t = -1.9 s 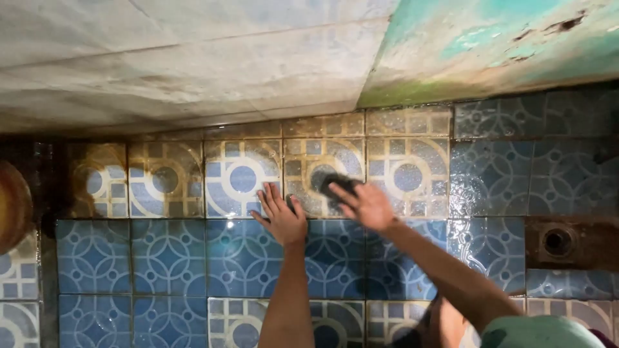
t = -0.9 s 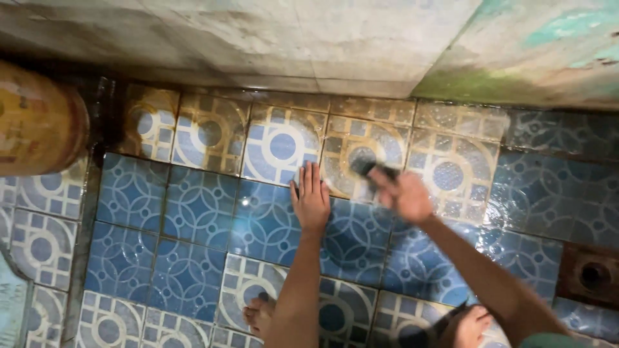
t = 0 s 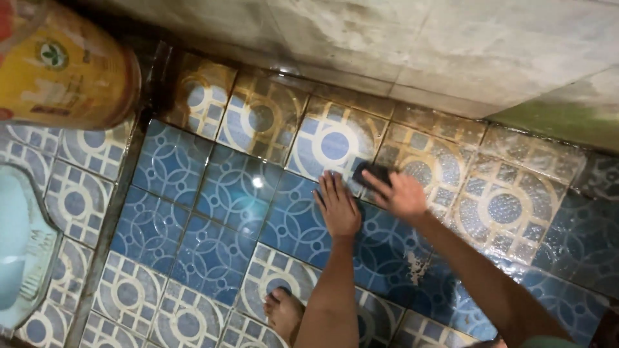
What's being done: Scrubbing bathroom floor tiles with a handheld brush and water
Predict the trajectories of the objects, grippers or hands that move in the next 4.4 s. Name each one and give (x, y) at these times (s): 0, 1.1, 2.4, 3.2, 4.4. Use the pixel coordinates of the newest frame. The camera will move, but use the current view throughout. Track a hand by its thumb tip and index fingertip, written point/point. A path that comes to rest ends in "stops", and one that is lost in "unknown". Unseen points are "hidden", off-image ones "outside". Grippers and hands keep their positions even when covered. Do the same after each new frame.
black handheld scrub brush: (373, 177) (396, 137) (542, 160) (449, 210) (573, 179)
left hand: (349, 193)/(336, 174) (349, 194)/(334, 175) (387, 169)/(378, 149) stops
right hand: (374, 192)/(362, 173) (385, 147)/(391, 123) (524, 167)/(551, 149) (435, 223)/(437, 201) (550, 182)/(586, 171)

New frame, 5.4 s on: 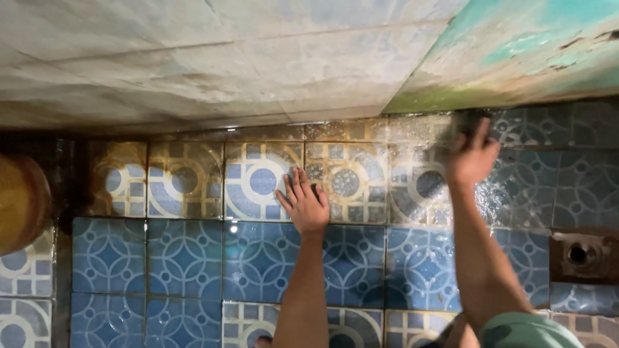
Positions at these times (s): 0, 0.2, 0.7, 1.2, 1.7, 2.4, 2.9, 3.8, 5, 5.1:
black handheld scrub brush: (473, 130) (396, 138) (369, 142) (339, 144) (364, 136) (362, 176) (349, 170) (334, 189) (332, 141) (328, 128)
left hand: (317, 187)/(301, 170) (317, 186)/(300, 169) (315, 186)/(299, 170) (314, 186)/(298, 167) (312, 185)/(297, 168) (314, 183)/(298, 167) (312, 183)/(300, 167) (298, 186)/(296, 165) stops
right hand: (461, 138)/(485, 120) (387, 151)/(394, 127) (361, 155)/(367, 132) (331, 157)/(337, 132) (350, 145)/(363, 121) (360, 193)/(356, 167) (345, 185)/(341, 160) (330, 205)/(335, 196) (327, 153)/(334, 142) (325, 140)/(323, 124)

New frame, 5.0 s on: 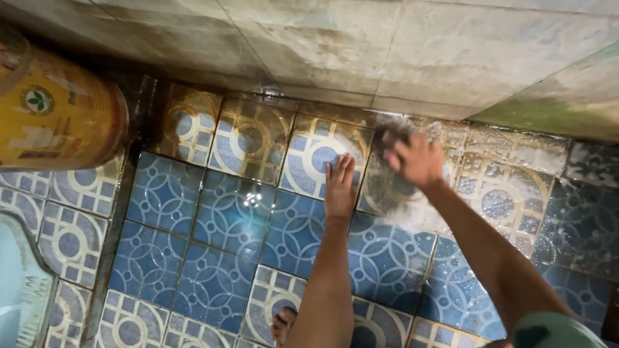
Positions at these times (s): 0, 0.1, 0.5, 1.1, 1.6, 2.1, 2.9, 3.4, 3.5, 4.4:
black handheld scrub brush: (396, 143) (396, 130) (384, 158) (430, 137) (470, 148) (454, 157) (439, 170) (488, 176) (448, 217) (521, 160)
left hand: (347, 183)/(353, 158) (346, 182)/(354, 158) (346, 179)/(354, 158) (349, 181)/(356, 158) (359, 174)/(353, 160) (379, 176)/(365, 159) (388, 186)/(390, 166) (390, 184)/(394, 169) (390, 184)/(394, 169) (402, 181)/(392, 169)
right hand: (388, 154)/(397, 145) (389, 141)/(391, 125) (371, 170)/(380, 160) (421, 143)/(427, 125) (460, 155)/(473, 144) (446, 166)/(458, 162) (433, 178)/(441, 173) (479, 188)/(495, 180) (441, 224)/(454, 222) (504, 164)/(526, 165)

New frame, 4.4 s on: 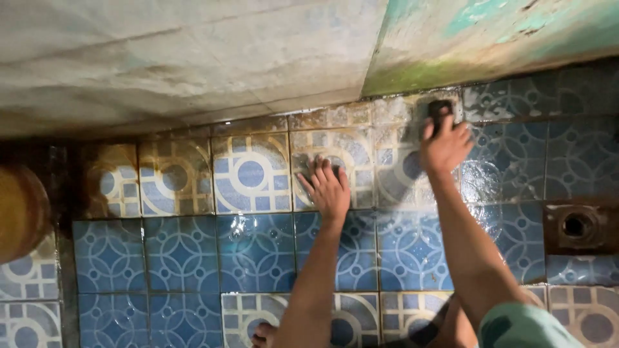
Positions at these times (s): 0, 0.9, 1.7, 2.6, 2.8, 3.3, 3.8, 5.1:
black handheld scrub brush: (441, 116) (460, 100) (362, 147) (366, 189) (431, 175) (439, 182) (446, 209) (372, 163)
left hand: (341, 169)/(328, 161) (358, 164)/(340, 147) (345, 174)/(341, 156) (344, 170)/(342, 150) (345, 168)/(341, 150) (345, 170)/(342, 151) (347, 187)/(348, 167) (353, 188)/(348, 168)
right hand: (429, 124)/(447, 119) (444, 107)/(459, 97) (350, 155)/(360, 148) (356, 198)/(366, 184) (420, 179)/(435, 175) (429, 189)/(440, 190) (435, 210)/(451, 206) (365, 174)/(372, 159)

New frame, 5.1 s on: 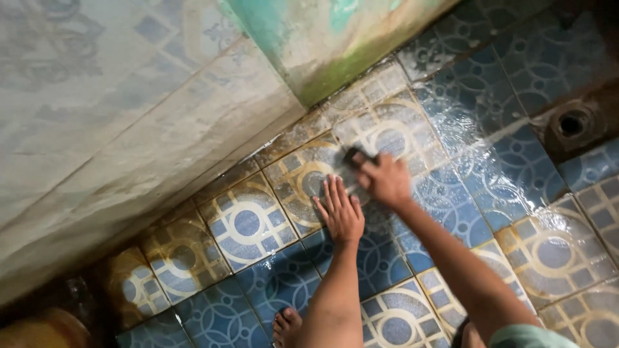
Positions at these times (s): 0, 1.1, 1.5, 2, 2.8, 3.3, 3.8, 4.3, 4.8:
black handheld scrub brush: (361, 161) (353, 102) (328, 150) (334, 146) (327, 121) (332, 175) (379, 148) (418, 136) (452, 169)
left hand: (353, 196)/(339, 179) (359, 192)/(344, 172) (362, 192)/(345, 174) (353, 196)/(345, 180) (303, 218)/(286, 208) (301, 220)/(284, 207) (312, 224)/(303, 209) (362, 195)/(353, 179) (360, 195)/(351, 179)
right hand: (359, 174)/(359, 158) (344, 115)/(349, 106) (327, 163)/(324, 149) (333, 157)/(330, 144) (330, 135)/(335, 120) (335, 182)/(327, 165) (373, 155)/(377, 139) (408, 143)/(414, 122) (442, 170)/(455, 155)

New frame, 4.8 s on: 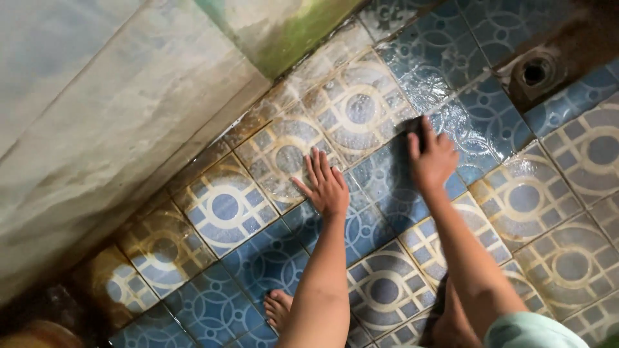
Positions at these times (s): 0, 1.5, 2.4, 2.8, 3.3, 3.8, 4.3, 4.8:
black handheld scrub brush: (421, 133) (383, 162) (399, 161) (391, 141) (404, 145) (402, 130) (388, 103) (379, 126)
right hand: (412, 135)/(423, 119) (374, 163)/(384, 148) (389, 166)/(395, 147) (379, 146)/(388, 126) (390, 145)/(402, 129) (390, 130)/(403, 114) (377, 106)/(389, 89) (367, 128)/(378, 109)

